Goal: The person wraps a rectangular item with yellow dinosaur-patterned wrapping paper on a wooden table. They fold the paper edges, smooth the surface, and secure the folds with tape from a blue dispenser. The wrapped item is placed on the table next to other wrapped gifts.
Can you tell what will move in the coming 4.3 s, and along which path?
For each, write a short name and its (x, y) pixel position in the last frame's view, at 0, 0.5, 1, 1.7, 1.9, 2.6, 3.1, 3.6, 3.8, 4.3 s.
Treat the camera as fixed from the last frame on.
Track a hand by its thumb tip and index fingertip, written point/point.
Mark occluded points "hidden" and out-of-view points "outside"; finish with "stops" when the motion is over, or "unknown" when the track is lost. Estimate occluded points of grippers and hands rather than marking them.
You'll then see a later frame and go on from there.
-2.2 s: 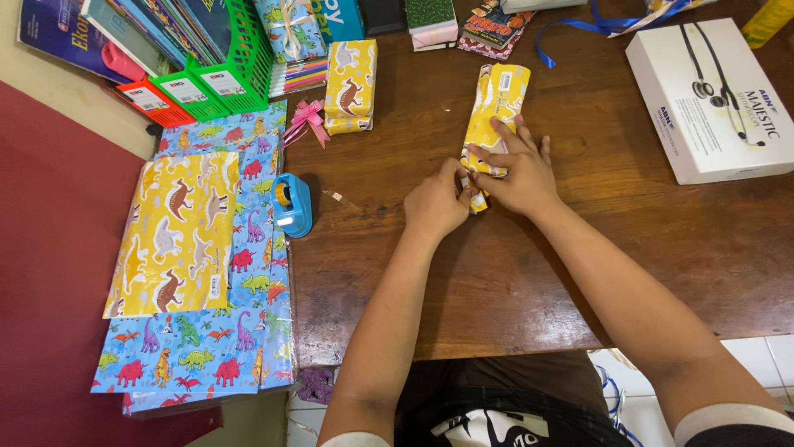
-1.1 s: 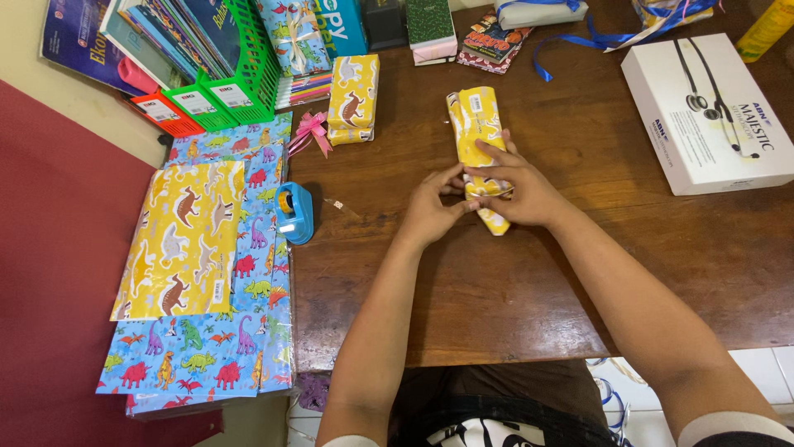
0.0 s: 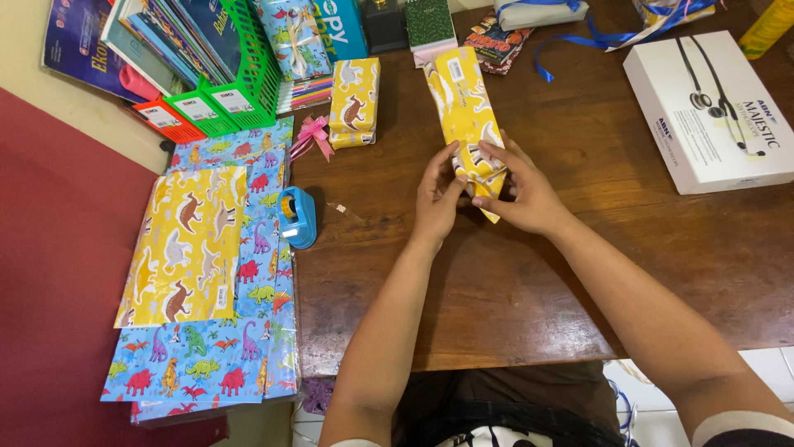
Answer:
long package in yellow dinosaur wrapping paper: (468, 124) (453, 132) (453, 128) (474, 118) (471, 121) (466, 127) (459, 124) (466, 112) (468, 118) (462, 124)
left hand: (465, 176)/(456, 143) (467, 182)/(459, 158) (464, 177)/(451, 156) (475, 184)/(446, 148) (477, 185)/(446, 149) (475, 181)/(448, 153) (475, 181)/(447, 156) (478, 184)/(465, 155) (474, 187)/(461, 152) (471, 190)/(456, 163)
right hand: (479, 204)/(482, 145) (479, 198)/(481, 147) (484, 179)/(494, 138) (482, 184)/(486, 144) (479, 199)/(479, 154) (477, 199)/(475, 159) (473, 198)/(476, 153) (477, 191)/(484, 140) (478, 196)/(478, 154) (475, 202)/(477, 152)

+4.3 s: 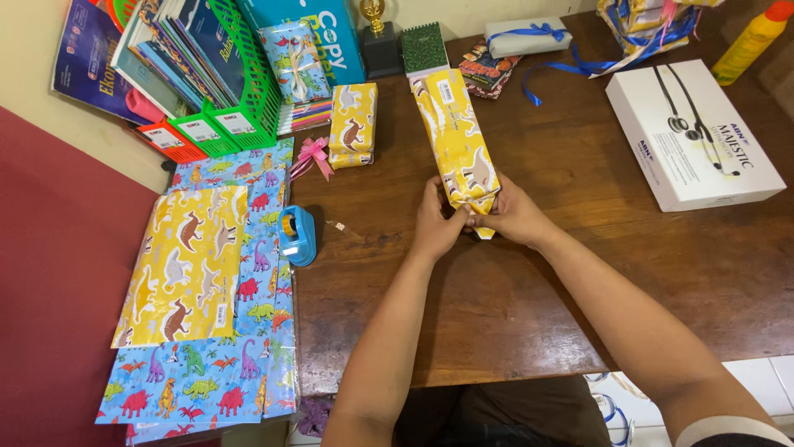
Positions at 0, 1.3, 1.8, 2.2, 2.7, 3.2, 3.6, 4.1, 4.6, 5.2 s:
long package in yellow dinosaur wrapping paper: (455, 143) (463, 133) (508, 139) (538, 127) (526, 145) (522, 140) (519, 133) (519, 138) (504, 145) (505, 151)
left hand: (465, 206)/(450, 179) (475, 200)/(449, 162) (476, 215)/(459, 162) (507, 226)/(484, 185) (480, 216)/(499, 193) (478, 217)/(496, 197) (476, 222)/(494, 203) (489, 227)/(501, 197) (479, 218)/(497, 201) (488, 214)/(493, 210)
right hand: (469, 217)/(470, 169) (474, 209)/(476, 158) (482, 198)/(485, 175) (510, 173)/(512, 157) (514, 168)/(506, 161) (507, 172)/(507, 164) (500, 179)/(504, 160) (505, 188)/(501, 160) (496, 192)/(487, 169) (496, 188)/(489, 174)

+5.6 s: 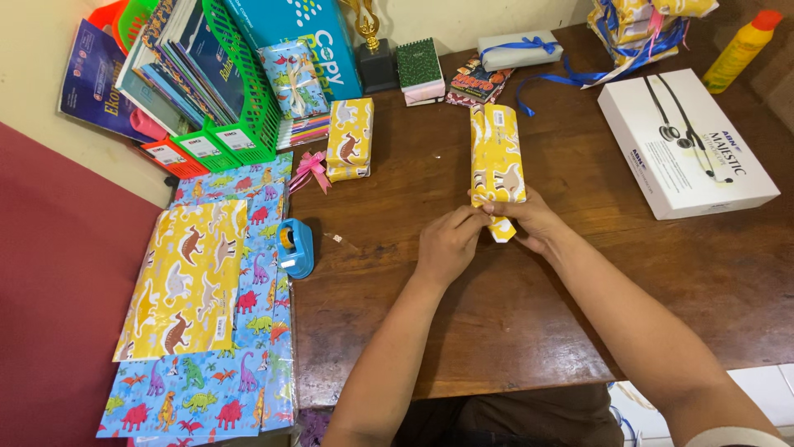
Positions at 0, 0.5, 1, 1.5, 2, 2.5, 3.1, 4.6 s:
long package in yellow dinosaur wrapping paper: (496, 161) (496, 156) (502, 156) (512, 144) (521, 146) (539, 155) (556, 154) (559, 155)
left hand: (480, 224)/(487, 220) (480, 226)/(488, 216) (482, 221)/(490, 218) (484, 215)/(492, 212) (492, 217)/(493, 226) (492, 224)/(481, 203) (477, 217)/(476, 197) (476, 220)/(482, 204)
right hand: (487, 206)/(482, 182) (487, 202)/(483, 182) (489, 203)/(486, 179) (488, 203)/(487, 175) (486, 197)/(493, 173) (494, 193)/(513, 176) (492, 193)/(515, 177) (491, 198)/(509, 181)

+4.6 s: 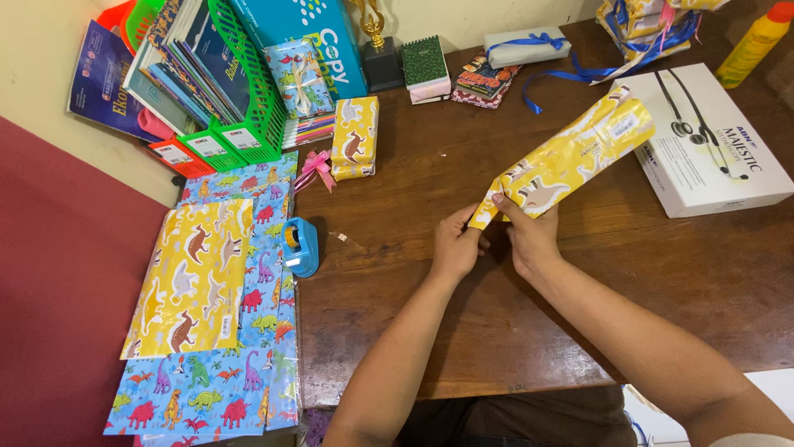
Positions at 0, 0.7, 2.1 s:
long package in yellow dinosaur wrapping paper: (568, 154) (557, 151) (486, 177)
left hand: (482, 220)/(489, 204) (500, 222)/(485, 225) (480, 223)/(487, 215)
right hand: (498, 198)/(517, 181) (504, 194)/(522, 174) (520, 172)/(491, 195)

